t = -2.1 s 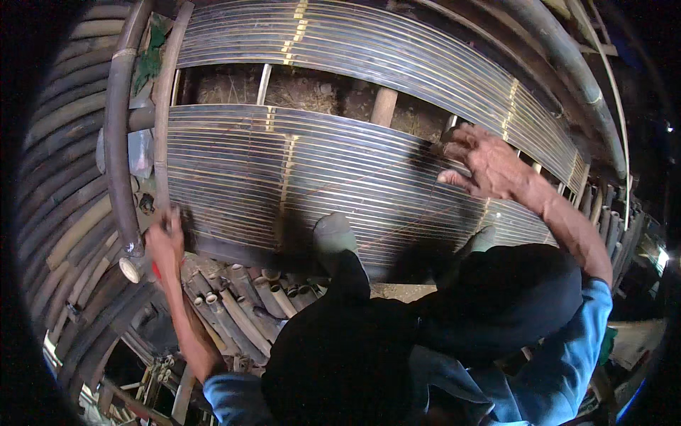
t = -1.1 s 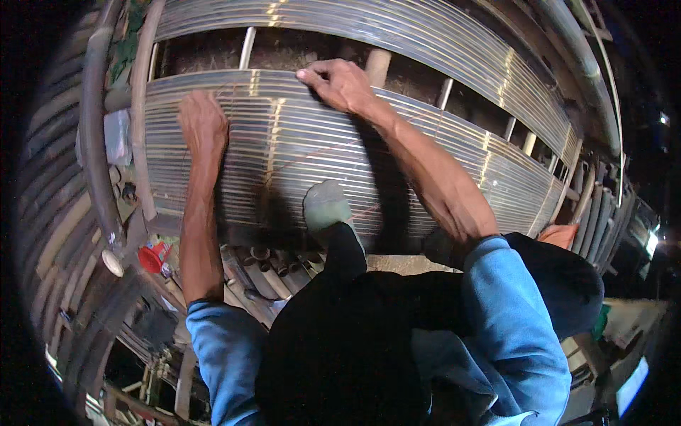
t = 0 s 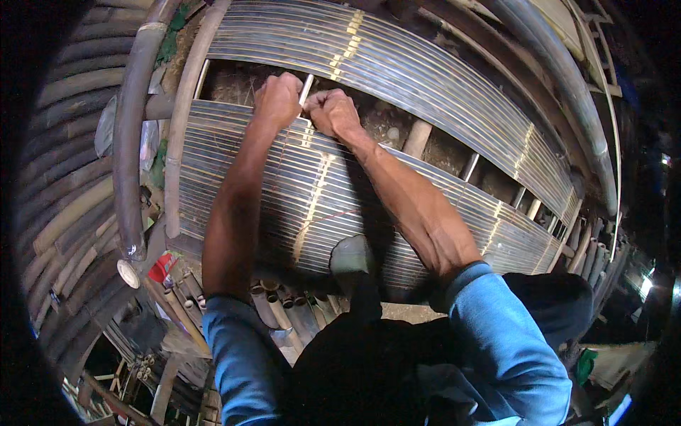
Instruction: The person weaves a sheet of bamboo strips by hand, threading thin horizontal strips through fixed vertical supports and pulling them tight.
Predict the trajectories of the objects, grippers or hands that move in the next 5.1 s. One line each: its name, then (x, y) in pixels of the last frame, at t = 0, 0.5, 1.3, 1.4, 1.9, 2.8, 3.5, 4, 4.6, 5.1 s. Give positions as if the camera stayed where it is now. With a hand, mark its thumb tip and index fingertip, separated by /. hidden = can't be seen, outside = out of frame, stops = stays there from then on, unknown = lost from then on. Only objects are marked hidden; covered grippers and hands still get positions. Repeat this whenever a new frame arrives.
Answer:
thin orange binding string: (287, 119) (305, 114) (270, 70) (272, 71) (278, 131) (288, 130) (266, 160) (230, 190) (265, 173) (277, 164)
left hand: (296, 95)/(297, 89) (299, 111)/(305, 66) (236, 86)/(244, 68) (235, 85)/(244, 67) (259, 110)/(242, 64) (295, 96)/(292, 100) (199, 204)/(209, 213) (168, 368)/(166, 378) (238, 211)/(226, 208) (253, 196)/(248, 196)
right hand: (309, 105)/(311, 103) (324, 113)/(317, 111) (320, 115)/(326, 83) (315, 118)/(319, 88) (281, 148)/(285, 137) (316, 108)/(314, 95) (325, 131)/(321, 131) (340, 124)/(342, 110) (331, 126)/(336, 129) (328, 123)/(342, 130)

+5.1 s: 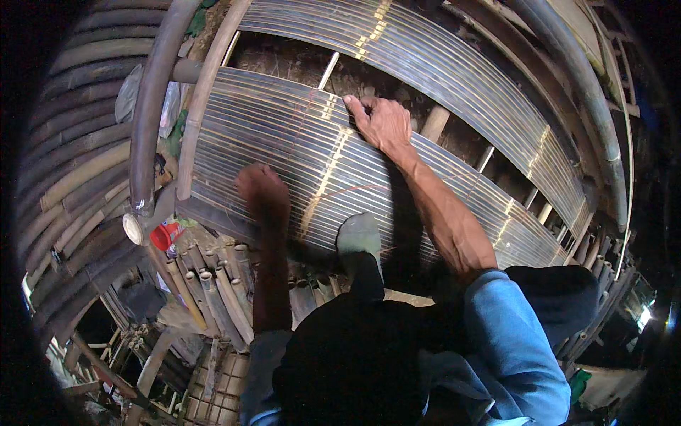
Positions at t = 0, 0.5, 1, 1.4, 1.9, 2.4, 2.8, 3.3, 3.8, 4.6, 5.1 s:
thin dark bamboo strip: hidden (412, 80) (412, 80) (412, 80) (412, 83) (407, 122) (401, 120) (405, 124) stops
thin orange binding string: (293, 138) (300, 118) (312, 104) (299, 102) (280, 99) (255, 96) (221, 103) (296, 85) (296, 68) (224, 138) (246, 148)
left hand: (266, 167)/(261, 167) (303, 109)/(290, 101) (304, 108)/(296, 118) (271, 96)/(276, 108) (215, 96)/(225, 112) (170, 109)/(180, 119) (120, 116)/(128, 120) (297, 64)/(301, 59) (284, 55)/(283, 50) (112, 266)/(117, 270) (168, 201)/(159, 205)
right hand: (347, 99)/(360, 109) (345, 100)/(361, 111) (351, 99)/(368, 114) (349, 105)/(363, 110) (417, 97)/(414, 84) (393, 115)/(394, 115) (394, 115)/(399, 121) (349, 89)/(354, 84) (329, 75)/(324, 86) (349, 87)/(352, 88) (354, 98)/(361, 104)

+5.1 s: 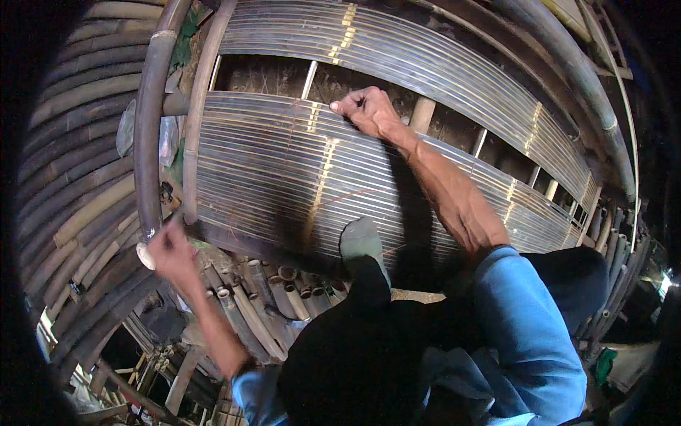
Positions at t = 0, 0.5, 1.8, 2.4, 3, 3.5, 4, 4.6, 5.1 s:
thin orange binding string: (239, 170) (290, 122) (249, 122) (325, 147) (325, 147) (325, 147) (325, 147) (325, 147) hidden
thin orange binding string: (356, 193) (356, 193) (356, 193) (356, 193) (471, 144) (456, 168) (489, 181) (460, 153) (414, 199)
left hand: (173, 230)/(165, 235) (283, 126)/(275, 124) (189, 119)/(192, 134) (422, 186)/(419, 169) (390, 134)/(388, 143) (450, 129)/(440, 130) (475, 181)/(482, 168) (380, 174)/(382, 172) (413, 162)/(405, 143)
right hand: (333, 107)/(342, 112) (333, 109)/(344, 113) (343, 111)/(349, 110) (453, 171)/(446, 159) (509, 176)/(511, 169) (471, 146)/(468, 135) (494, 180)/(492, 173) (506, 151)/(497, 151) (415, 234)/(414, 231)

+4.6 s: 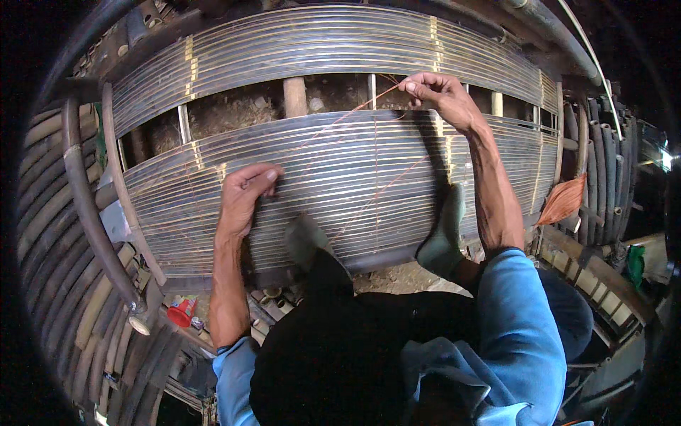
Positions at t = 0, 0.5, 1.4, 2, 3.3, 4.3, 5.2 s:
thin orange binding string: (346, 115) (326, 182) (341, 151) (323, 184) (255, 123) (270, 109) hidden
left hand: (274, 175)/(280, 171) (301, 148)/(290, 132) (254, 204)/(273, 232) (266, 214)/(277, 242) (215, 115)/(228, 99) (178, 159)/(182, 130) (131, 217)/(98, 186)
right hand: (406, 86)/(400, 90) (339, 217)/(340, 214) (385, 110)/(396, 115) (332, 183)/(360, 171) (254, 154)/(260, 148) (359, 37)/(362, 49) unknown

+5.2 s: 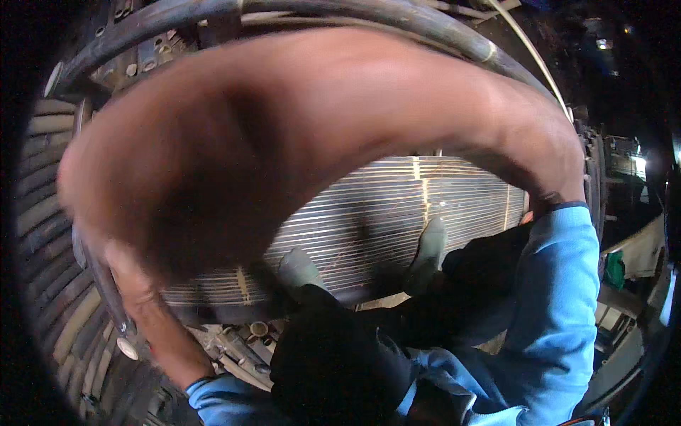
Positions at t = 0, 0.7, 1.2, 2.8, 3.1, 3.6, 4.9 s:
thin orange binding string: hidden (345, 189) (462, 162) stops
thin orange binding string: hidden hidden hidden (426, 171) (421, 176) (424, 175) (432, 139)
left hand: (152, 225)/(120, 189) (115, 299)/(117, 307) (259, 262)/(240, 249) (407, 184)/(406, 178) (406, 185)/(408, 178) (417, 183)/(417, 170) (409, 150)/(402, 149)
right hand: (235, 30)/(229, 29) (431, 183)/(422, 177) (414, 192)/(413, 186) (428, 172)/(427, 166) (426, 179)/(425, 173) (430, 172)/(431, 167) (440, 150)/(434, 146)

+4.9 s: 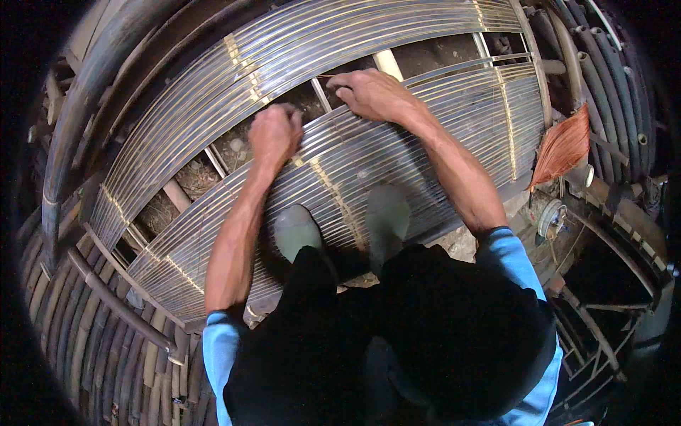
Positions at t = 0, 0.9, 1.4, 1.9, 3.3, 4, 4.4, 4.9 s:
thin orange binding string: (322, 78) (467, 144) (281, 190) (282, 210) hidden hidden hidden hidden
left hand: (291, 114)/(288, 114) (352, 171)/(355, 163) (210, 252)/(222, 251) (282, 255)/(285, 266) (184, 224)/(171, 205) (238, 149)/(233, 136) (353, 138)/(356, 121) (499, 155)/(493, 125)
right hand: (336, 91)/(332, 85) (618, 154)/(617, 150) (322, 89)/(323, 88) (306, 156)/(307, 127) (406, 81)/(422, 64) (481, 95)/(495, 91) (479, 103)/(485, 107) (501, 110)/(492, 120)

